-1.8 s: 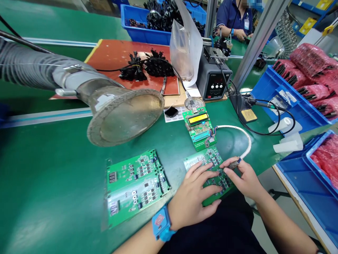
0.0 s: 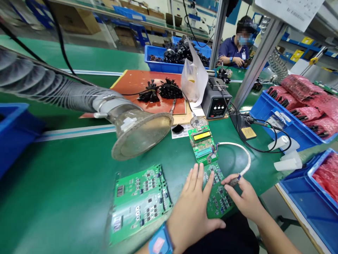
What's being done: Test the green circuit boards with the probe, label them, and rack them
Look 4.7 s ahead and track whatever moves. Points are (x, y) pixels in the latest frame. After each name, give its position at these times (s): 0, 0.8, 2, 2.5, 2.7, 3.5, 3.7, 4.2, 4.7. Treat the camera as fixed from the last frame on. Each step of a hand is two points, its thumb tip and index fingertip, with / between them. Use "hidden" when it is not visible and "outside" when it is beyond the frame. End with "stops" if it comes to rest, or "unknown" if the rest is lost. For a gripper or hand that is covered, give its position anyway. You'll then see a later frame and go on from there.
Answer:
test probe with white cable: (234, 181) (239, 168) (220, 161) stops
green circuit board: (210, 190) (182, 197) (144, 202) stops
left hand: (222, 228)/(215, 173) (189, 227)/(189, 172) (218, 208)/(213, 183) (220, 210)/(212, 184) (220, 212)/(212, 184) (220, 216)/(221, 211) (220, 216)/(218, 210) (223, 218)/(213, 184) (223, 217)/(213, 184)
right hand: (227, 186)/(224, 184) (232, 171)/(231, 166) (214, 166)/(212, 164) stops

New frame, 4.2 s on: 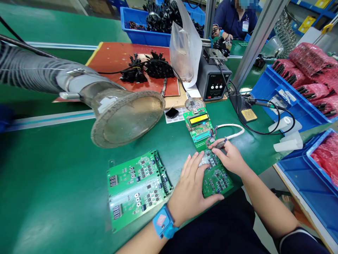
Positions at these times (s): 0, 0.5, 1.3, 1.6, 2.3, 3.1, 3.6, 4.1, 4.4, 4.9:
test probe with white cable: (220, 145) (220, 144) (230, 164) (229, 165) (230, 165) (230, 165) (230, 165) (232, 164) (232, 150) (234, 152)
green circuit board: (210, 175) (210, 175) (210, 175) (210, 175) (210, 175) (210, 175) (210, 175) (209, 176) (186, 185) (140, 190)
left hand: (222, 197)/(211, 167) (222, 196)/(212, 167) (221, 196)/(212, 166) (220, 195)/(212, 166) (220, 196)/(212, 166) (221, 199)/(211, 166) (219, 204)/(210, 166) (218, 202)/(213, 164) (194, 209)/(193, 166) (179, 201)/(167, 156)
right hand: (214, 150)/(212, 147) (213, 149)/(211, 147) (224, 170)/(220, 167) (223, 170)/(220, 168) (224, 171)/(220, 168) (224, 170)/(221, 167) (224, 171)/(221, 167) (225, 170)/(222, 166) (224, 155)/(222, 150) (226, 154)/(226, 149)

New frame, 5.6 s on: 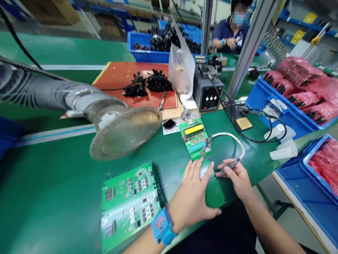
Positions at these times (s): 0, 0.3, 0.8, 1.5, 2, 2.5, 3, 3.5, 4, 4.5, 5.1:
test probe with white cable: (231, 166) (230, 168) (231, 168) (229, 158) (220, 155) stops
green circuit board: hidden hidden (209, 193) (204, 186) stops
left hand: (215, 213)/(214, 164) (211, 209)/(215, 165) (222, 230)/(204, 186) (215, 198)/(203, 173) (212, 192)/(206, 180) (213, 194)/(208, 180) (214, 194)/(208, 179) (220, 208)/(210, 185) (219, 207)/(216, 194) (217, 204)/(217, 203) (217, 202)/(216, 202)
right hand: (225, 167)/(225, 163) (225, 169)/(224, 166) (226, 169)/(225, 165) (221, 161)/(222, 156) (214, 159)/(212, 153) (212, 160)/(210, 156) (212, 160)/(210, 158) stops

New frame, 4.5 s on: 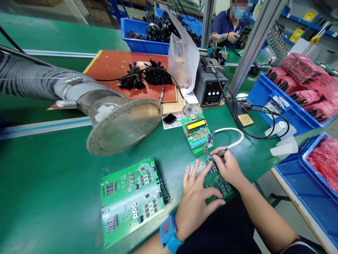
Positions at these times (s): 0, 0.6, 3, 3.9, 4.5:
test probe with white cable: (221, 152) (221, 152) (238, 174) (233, 173) (234, 170)
left hand: (221, 199)/(220, 198) (221, 197)/(220, 196) (229, 210)/(224, 197) (222, 211)/(211, 163) (221, 207)/(212, 163)
right hand: (216, 157)/(213, 154) (215, 156)/(213, 154) (229, 184)/(228, 177) (226, 176)/(224, 175) (227, 174)/(223, 173)

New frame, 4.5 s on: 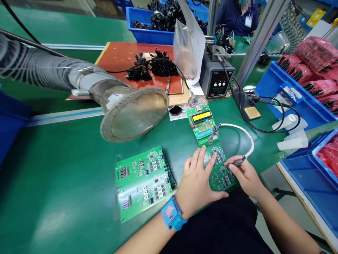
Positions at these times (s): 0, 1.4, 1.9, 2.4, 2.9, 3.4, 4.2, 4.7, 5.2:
test probe with white cable: (238, 162) (238, 162) (238, 162) (226, 143) (223, 143) stops
green circuit board: (213, 170) (213, 170) (212, 170) (145, 177) (138, 181) stops
left hand: (225, 195)/(216, 154) (225, 196)/(217, 154) (225, 197)/(217, 153) (152, 198)/(147, 156) (222, 196)/(224, 174) (222, 191)/(224, 173) (223, 191)/(223, 188) (224, 194)/(215, 178) (223, 192)/(215, 164)
right hand: (231, 165)/(227, 164) (231, 166)/(228, 165) (231, 165)/(229, 163) (220, 146)/(218, 141) (218, 148)/(215, 143) (215, 147)/(214, 146) stops

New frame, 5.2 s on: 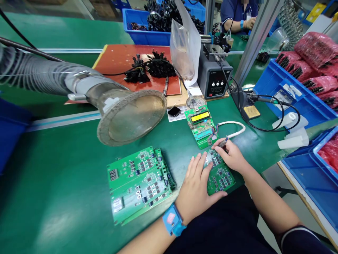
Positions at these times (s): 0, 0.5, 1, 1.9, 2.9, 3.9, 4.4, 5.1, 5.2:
test probe with white cable: (222, 143) (223, 144) (234, 163) (233, 165) (232, 164) (233, 164) (241, 155) stops
green circuit board: (212, 173) (212, 173) (212, 173) (212, 173) (212, 173) (209, 174) (168, 180) (140, 187) (140, 187)
left hand: (223, 193)/(215, 164) (225, 194)/(215, 161) (224, 193)/(215, 161) (223, 193)/(214, 161) (221, 198)/(214, 160) (219, 194)/(214, 160) (177, 200)/(173, 162) (227, 195)/(222, 151) (223, 192)/(222, 150)
right hand: (216, 148)/(214, 147) (217, 148)/(215, 146) (228, 168)/(224, 161) (226, 170)/(223, 168) (226, 169)/(223, 167) (227, 169)/(224, 166) (235, 157)/(233, 154) stops

